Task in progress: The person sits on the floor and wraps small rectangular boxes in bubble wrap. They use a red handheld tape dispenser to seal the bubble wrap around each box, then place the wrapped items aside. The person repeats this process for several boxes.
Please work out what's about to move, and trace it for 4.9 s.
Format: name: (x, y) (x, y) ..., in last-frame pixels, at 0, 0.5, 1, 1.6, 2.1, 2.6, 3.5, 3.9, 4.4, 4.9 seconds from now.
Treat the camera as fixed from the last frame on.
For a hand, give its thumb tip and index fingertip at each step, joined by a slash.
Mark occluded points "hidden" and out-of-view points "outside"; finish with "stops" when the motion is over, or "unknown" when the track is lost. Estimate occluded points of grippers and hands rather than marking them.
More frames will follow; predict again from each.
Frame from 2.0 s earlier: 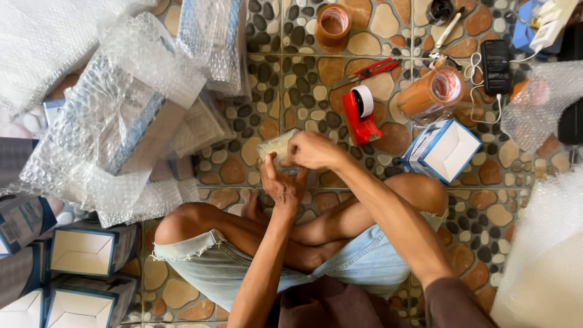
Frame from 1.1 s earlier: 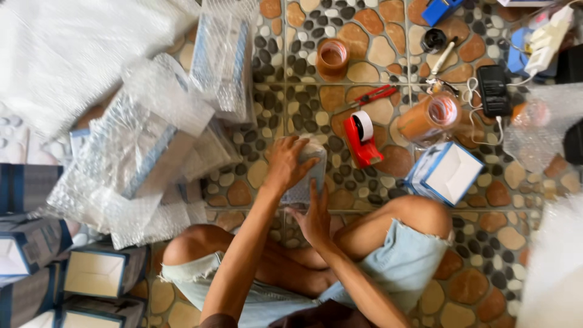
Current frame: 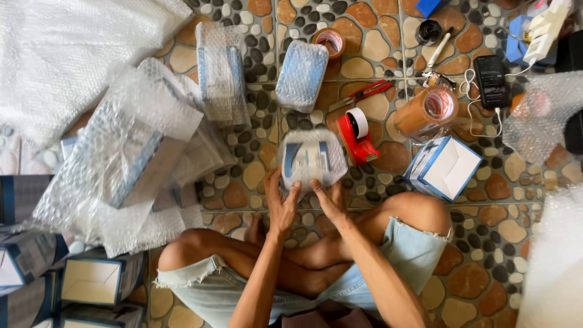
bubble-wrapped blue and white box: (312, 160) (300, 173) (301, 169) (301, 170) (301, 172) (295, 171) (279, 177) (273, 181) (280, 177) (291, 166)
left hand: (299, 183)/(283, 166) (294, 186)/(288, 182) (312, 196)/(310, 180) (317, 192)/(311, 178) (319, 191)/(304, 182) (316, 193)/(302, 185) (265, 176)/(233, 172) (272, 172)/(258, 156) (296, 156)/(275, 153) (297, 176)/(272, 162)
right hand: (306, 173)/(321, 164) (296, 210)/(300, 175) (308, 154)/(327, 121) (366, 141)/(370, 135) (373, 166)/(377, 167) (297, 176)/(309, 182) (303, 201)/(329, 165) (296, 177)/(299, 175) (302, 180)/(304, 187) (304, 179)/(309, 163)

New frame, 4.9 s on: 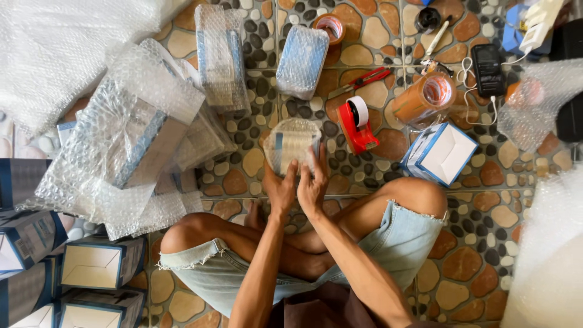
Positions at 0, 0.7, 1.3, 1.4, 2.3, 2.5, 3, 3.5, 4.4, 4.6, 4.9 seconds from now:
bubble-wrapped blue and white box: (293, 149) (299, 149) (299, 152) (296, 153) (299, 155) (299, 154) (295, 151) (296, 152) (302, 38) (298, 42) (298, 42)
bubble-wrapped blue and white box: (221, 58) (221, 58) (221, 58) (221, 58) (221, 58) (221, 58) (221, 58) (221, 58) (221, 58) (220, 54) (249, 98)
left hand: (298, 160)/(273, 146) (311, 177)/(304, 161) (312, 186)/(300, 164) (310, 184)/(298, 167) (302, 168)/(302, 157) (302, 167)/(302, 157) (301, 167)/(290, 156) (307, 176)/(285, 148) (252, 33)/(228, 32) (244, 70)/(195, 49) (275, 112)/(228, 93)
right hand: (305, 163)/(309, 147) (306, 149)/(311, 145) (304, 137)/(303, 127) (300, 149)/(294, 144) (375, 148)/(376, 150) (362, 161)/(369, 161) (299, 153)/(317, 160) (318, 158)/(310, 149) (320, 53)/(328, 57) (323, 103)/(326, 103) (300, 139)/(302, 138)

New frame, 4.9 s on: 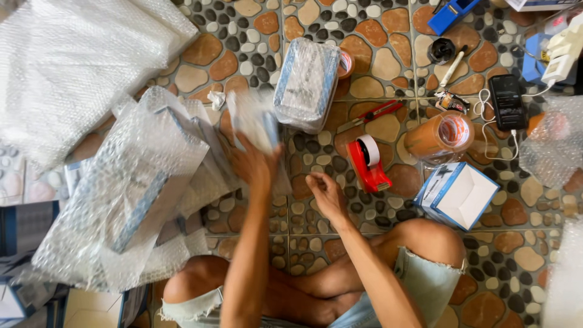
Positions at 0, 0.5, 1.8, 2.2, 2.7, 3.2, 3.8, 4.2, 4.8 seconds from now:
bubble-wrapped blue and white box: (256, 135) (294, 204) (307, 210) (308, 216) (306, 213) (306, 213) (306, 215) (314, 209) (309, 203)
left hand: (283, 147)/(235, 131) (286, 184)/(273, 190) (324, 242)/(315, 222) (322, 243)/(312, 219) (328, 238)/(311, 217) (310, 224)/(300, 204) (313, 225)/(306, 206) (311, 206)/(281, 184) (310, 193)/(303, 182)
right hand: (308, 177)/(311, 174) (304, 186)/(309, 186) (310, 208)/(310, 191) (300, 230)/(303, 215) (375, 171)/(379, 167) (360, 195)/(367, 201) (308, 215)/(334, 200) (340, 205)/(360, 183) (340, 204)/(342, 208)

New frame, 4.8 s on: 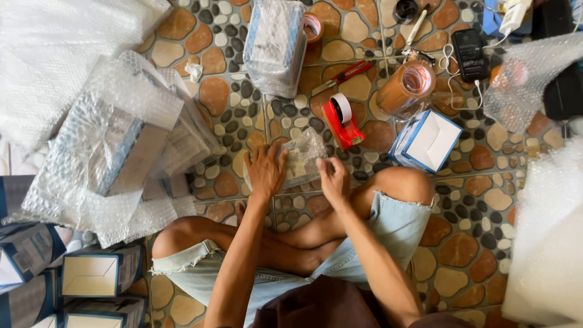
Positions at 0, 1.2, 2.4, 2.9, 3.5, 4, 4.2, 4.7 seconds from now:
bubble-wrapped blue and white box: (288, 162) (285, 154) (290, 142) (283, 146) (286, 151) stops
left hand: (288, 151)/(281, 142) (280, 158)/(264, 152) (282, 159)/(259, 147) (285, 168)/(276, 154) (302, 181)/(295, 164) (306, 178)/(295, 163) (305, 175)/(294, 160) (303, 173)/(295, 164)
right hand: (318, 161)/(320, 166) (286, 186)/(323, 150) (312, 141)/(346, 126) (289, 181)/(287, 164) (290, 119)/(299, 86) (285, 167)/(292, 161) (350, 131)/(355, 124) (367, 141)/(368, 142)

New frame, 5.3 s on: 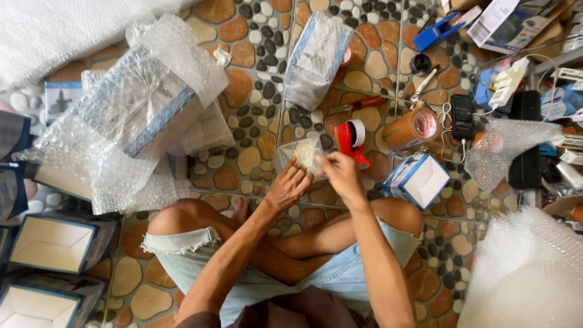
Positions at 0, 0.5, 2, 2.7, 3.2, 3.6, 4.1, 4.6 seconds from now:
bubble-wrapped blue and white box: (302, 159) (300, 155) (260, 68) stops
bubble-wrapped blue and white box: (137, 105) (137, 105) (131, 119) (309, 155) (300, 169) stops
left hand: (316, 180)/(311, 172) (315, 175)/(307, 159) (189, 126)/(145, 36) (297, 178)/(286, 159) (296, 184)/(280, 166) (303, 191)/(302, 175) (308, 196)/(308, 179) (310, 191)/(307, 173)
right hand: (316, 156)/(319, 159) (314, 153)/(320, 150) (353, 170)/(384, 165) (312, 178)/(323, 166) (310, 184)/(315, 168) (302, 203)/(302, 178) (302, 155)/(304, 139) (363, 152)/(368, 146)

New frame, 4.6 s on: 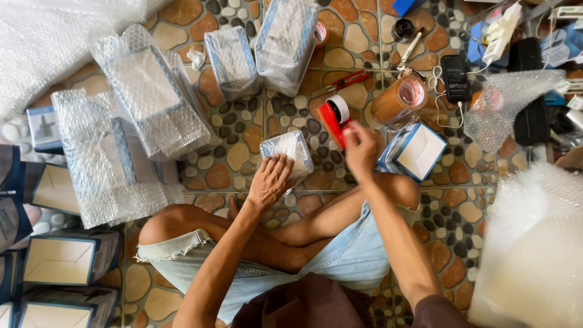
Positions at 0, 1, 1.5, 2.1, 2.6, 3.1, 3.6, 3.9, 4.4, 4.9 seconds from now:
bubble-wrapped blue and white box: (287, 156) (288, 150) (287, 149) (276, 139) (278, 142) (276, 160) (278, 158) (276, 158) (272, 158) (281, 162)
left hand: (299, 178)/(292, 161) (303, 172)/(290, 164) (304, 171)/(294, 153) (252, 150)/(236, 159) (298, 128)/(273, 119) (297, 143)/(273, 135) (269, 170)/(257, 156) (277, 181)/(274, 163) (288, 192)/(282, 172) (297, 193)/(286, 171)
right hand: (348, 131)/(352, 124) (328, 152)/(331, 154) (294, 153)/(314, 149) (290, 155)/(318, 121) (305, 139)/(313, 125) (299, 138)/(309, 140) (286, 170)/(301, 153) (273, 191)/(277, 161) (277, 166)/(279, 133) (279, 169)/(281, 168)

